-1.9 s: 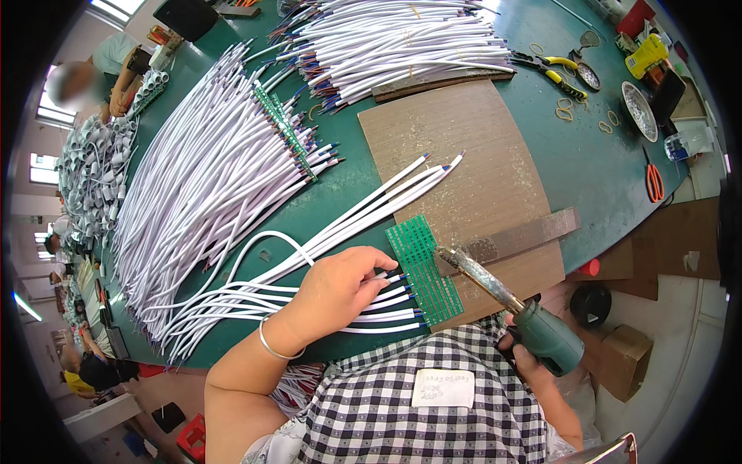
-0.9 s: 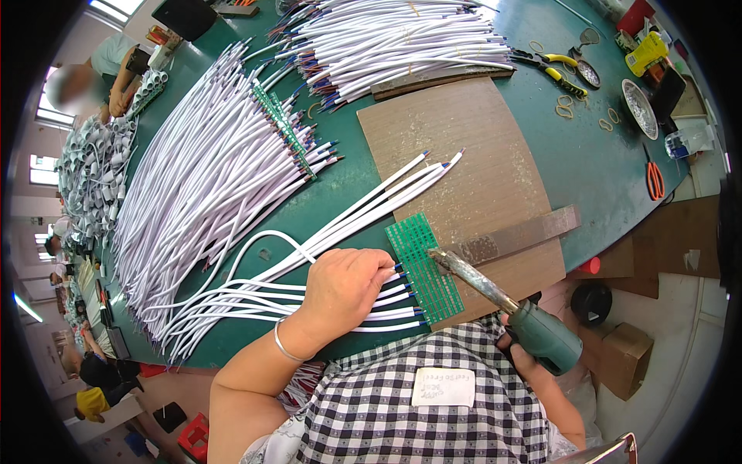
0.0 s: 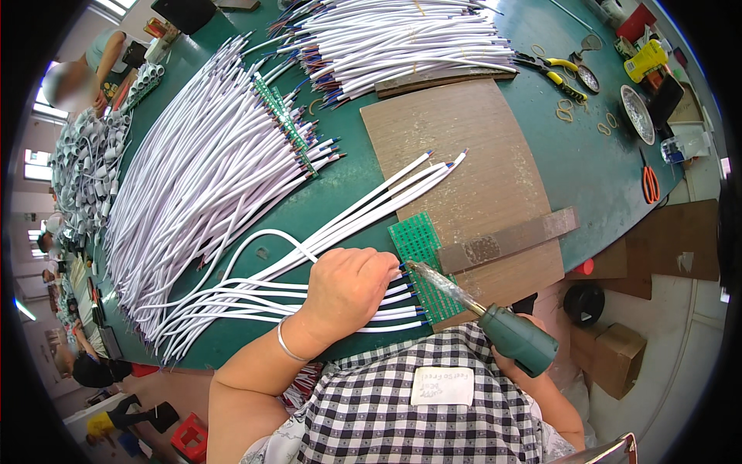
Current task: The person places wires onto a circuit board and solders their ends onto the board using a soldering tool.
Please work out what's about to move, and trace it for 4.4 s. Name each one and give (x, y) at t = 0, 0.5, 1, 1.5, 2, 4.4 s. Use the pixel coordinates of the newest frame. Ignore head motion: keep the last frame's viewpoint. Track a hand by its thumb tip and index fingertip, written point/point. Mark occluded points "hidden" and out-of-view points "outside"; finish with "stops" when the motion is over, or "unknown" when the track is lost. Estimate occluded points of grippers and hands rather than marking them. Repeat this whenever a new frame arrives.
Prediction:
green soldering gun: (506, 329) (501, 331) (500, 332) (552, 313) (561, 317) (504, 324)
white wire: (333, 224) (333, 224) (333, 224) (333, 224) (413, 157) (284, 218)
right hand: (482, 360)/(493, 330) (485, 353)/(493, 330) (487, 352)/(496, 325) (519, 331)/(517, 299) (532, 333)/(532, 303) (485, 348)/(489, 324)

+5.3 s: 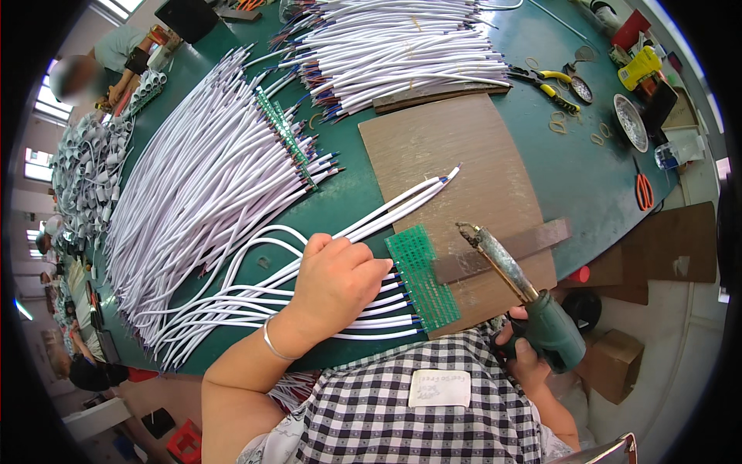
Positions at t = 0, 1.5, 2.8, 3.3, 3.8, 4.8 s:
green soldering gun: (547, 320) (558, 315) (502, 329) (502, 326) (498, 325) (494, 327)
white wire: (348, 230) (398, 223) (299, 233) stops
left hand: (377, 275)/(386, 266) (400, 236)/(414, 203) (374, 270)/(381, 260) stops
right hand: (515, 339)/(515, 307) (526, 334)/(525, 304) (484, 348)/(494, 321) (485, 343)/(489, 318) (481, 347)/(486, 318) (475, 351)/(490, 317)

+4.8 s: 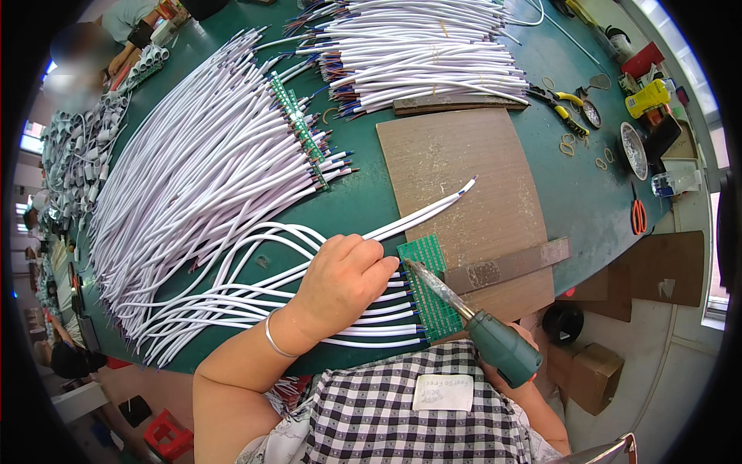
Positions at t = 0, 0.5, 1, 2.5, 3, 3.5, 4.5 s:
green soldering gun: (492, 336) (525, 333) (565, 328) (516, 336) (497, 326) (491, 325) (511, 326)
white wire: (306, 230) (304, 229) (290, 230) stops
white wire: (373, 233) (373, 233) (373, 233) (295, 229) (297, 232) stops
left hand: (379, 276)/(392, 265) (377, 275)/(391, 264) (398, 250)/(411, 233) (373, 262)/(379, 256) stops
right hand: (471, 358)/(489, 326) (490, 345)/(500, 323) (525, 342)/(529, 313) (484, 351)/(489, 335) (478, 344)/(485, 322) (474, 348)/(488, 318) (482, 344)/(492, 317)

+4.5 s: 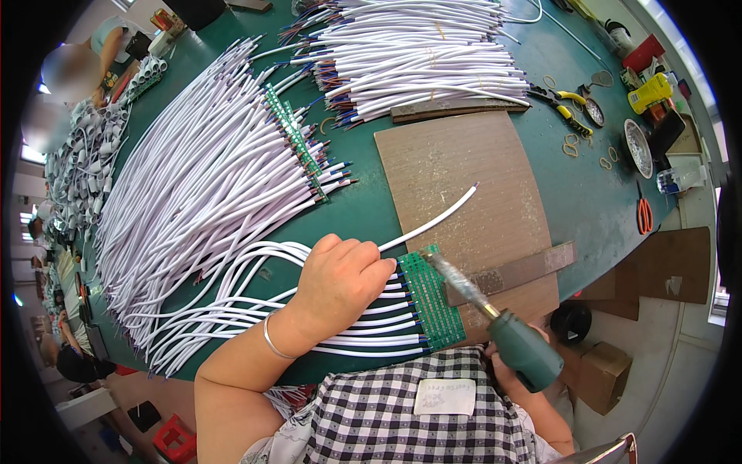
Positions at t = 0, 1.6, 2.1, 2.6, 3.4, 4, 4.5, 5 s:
green soldering gun: (515, 338) (632, 310) (631, 298) (631, 305) (621, 181) stops
green circuit board with attached wires: (431, 298) (431, 298) (431, 298) (431, 298) (431, 298) (431, 298) (438, 293) (588, 239)
flat metal bar: (511, 274) (511, 274) (511, 274) (511, 274) (511, 274) (501, 274) (542, 230) (546, 231)
white wire: (386, 246) (367, 221) hidden hidden hidden hidden hidden hidden
left hand: (377, 273)/(387, 268) (413, 4)/(433, 37) unknown
right hand: (487, 352)/(497, 326) (622, 313)/(621, 291) (620, 300)/(619, 282) (619, 305)/(618, 285) (632, 174)/(619, 168) (519, 287)/(522, 247) (543, 245)/(555, 208) (601, 223)/(589, 196)

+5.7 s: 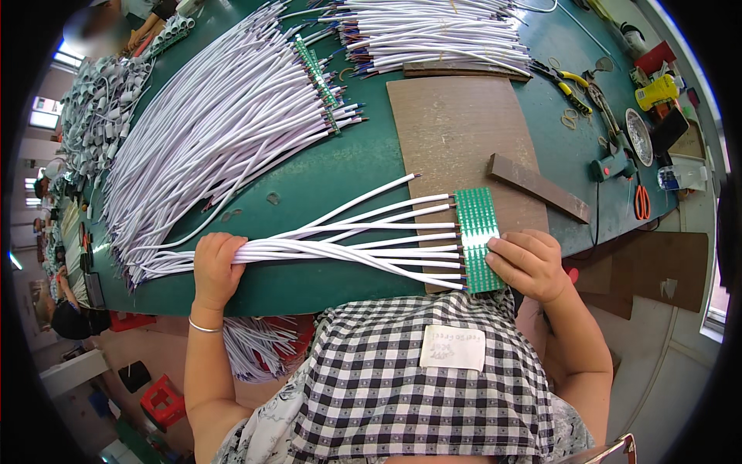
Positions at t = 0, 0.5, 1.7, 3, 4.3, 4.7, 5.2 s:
green circuit board with attached wires: (479, 239) (476, 236) (474, 199) (473, 212) stops
left hand: (240, 256)/(240, 240) (266, 241)/(263, 222) (422, 268)/(424, 259) (429, 251)/(432, 241) (439, 248)/(436, 243) stops
right hand: (499, 262)/(494, 255) (499, 260)/(494, 251) (467, 170)/(467, 155) (471, 213)/(480, 161) (474, 208)/(477, 160) (473, 207)/(477, 160) (615, 197)/(622, 186)

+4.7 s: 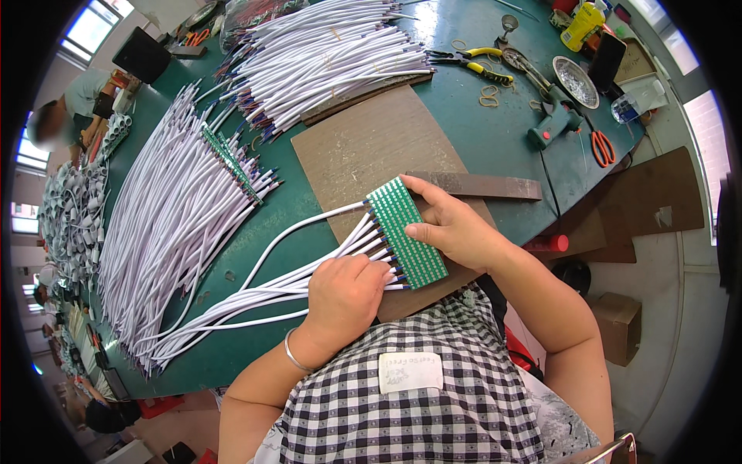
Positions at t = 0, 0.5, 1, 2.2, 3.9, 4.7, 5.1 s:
green soldering gun: (556, 121) (556, 121) (559, 112) (524, 324) (610, 226) (560, 120) (555, 133)
flat metal bar: (474, 186) (474, 186) (474, 186) (474, 186) (474, 186) (474, 186) (458, 183)
right hand: (405, 230)/(400, 180) (563, 158)/(569, 143) (552, 112)/(548, 123) (504, 342)/(511, 323) (607, 248)/(593, 211) (571, 113)/(560, 114) (480, 198)/(474, 159)

